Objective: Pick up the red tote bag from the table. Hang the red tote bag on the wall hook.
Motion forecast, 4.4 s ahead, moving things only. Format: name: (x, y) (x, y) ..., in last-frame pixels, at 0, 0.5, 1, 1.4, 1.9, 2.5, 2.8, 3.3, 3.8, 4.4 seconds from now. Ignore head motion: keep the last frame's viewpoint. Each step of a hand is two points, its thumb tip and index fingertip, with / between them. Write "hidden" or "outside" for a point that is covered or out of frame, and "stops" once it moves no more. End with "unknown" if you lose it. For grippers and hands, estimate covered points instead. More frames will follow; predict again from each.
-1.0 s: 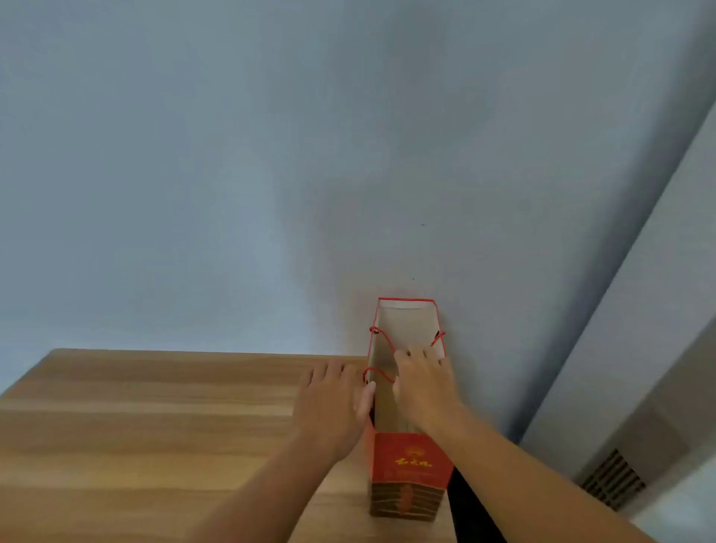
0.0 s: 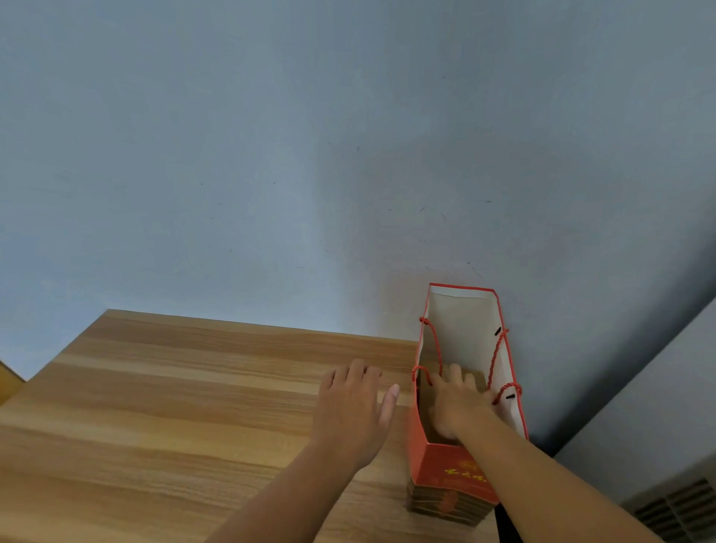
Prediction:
red paper tote bag: (461, 416) (461, 417) (437, 436) (441, 431) (401, 449) outside outside hidden hidden hidden
left hand: (396, 386)/(381, 374) (407, 375)/(389, 368) (494, 329)/(440, 305) (469, 311)/(445, 304) (373, 295)/(372, 294) outside outside unknown
right hand: (437, 416)/(431, 376) (459, 371)/(457, 367) (452, 289)/(460, 294) (449, 301)/(448, 297) (406, 293)/(415, 302) outside/(17, 491) outside unknown

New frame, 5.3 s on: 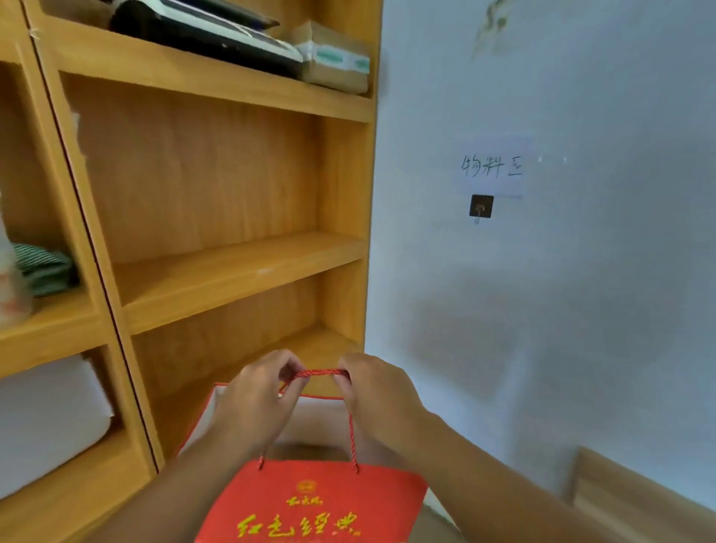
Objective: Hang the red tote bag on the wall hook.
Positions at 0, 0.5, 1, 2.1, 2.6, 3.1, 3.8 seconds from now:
red paper tote bag: (308, 493) (374, 380) (390, 336) (441, 281) (445, 275) stops
left hand: (305, 380)/(304, 379) (369, 312)/(367, 312) (412, 275)/(412, 274) (458, 229)/(458, 228) (462, 217)/(463, 217) (460, 215)/(460, 212) (460, 213)/(461, 211)
right hand: (332, 371)/(338, 380) (393, 307)/(394, 309) (433, 278)/(433, 280) (474, 230)/(475, 229) (478, 218)/(478, 219) stops

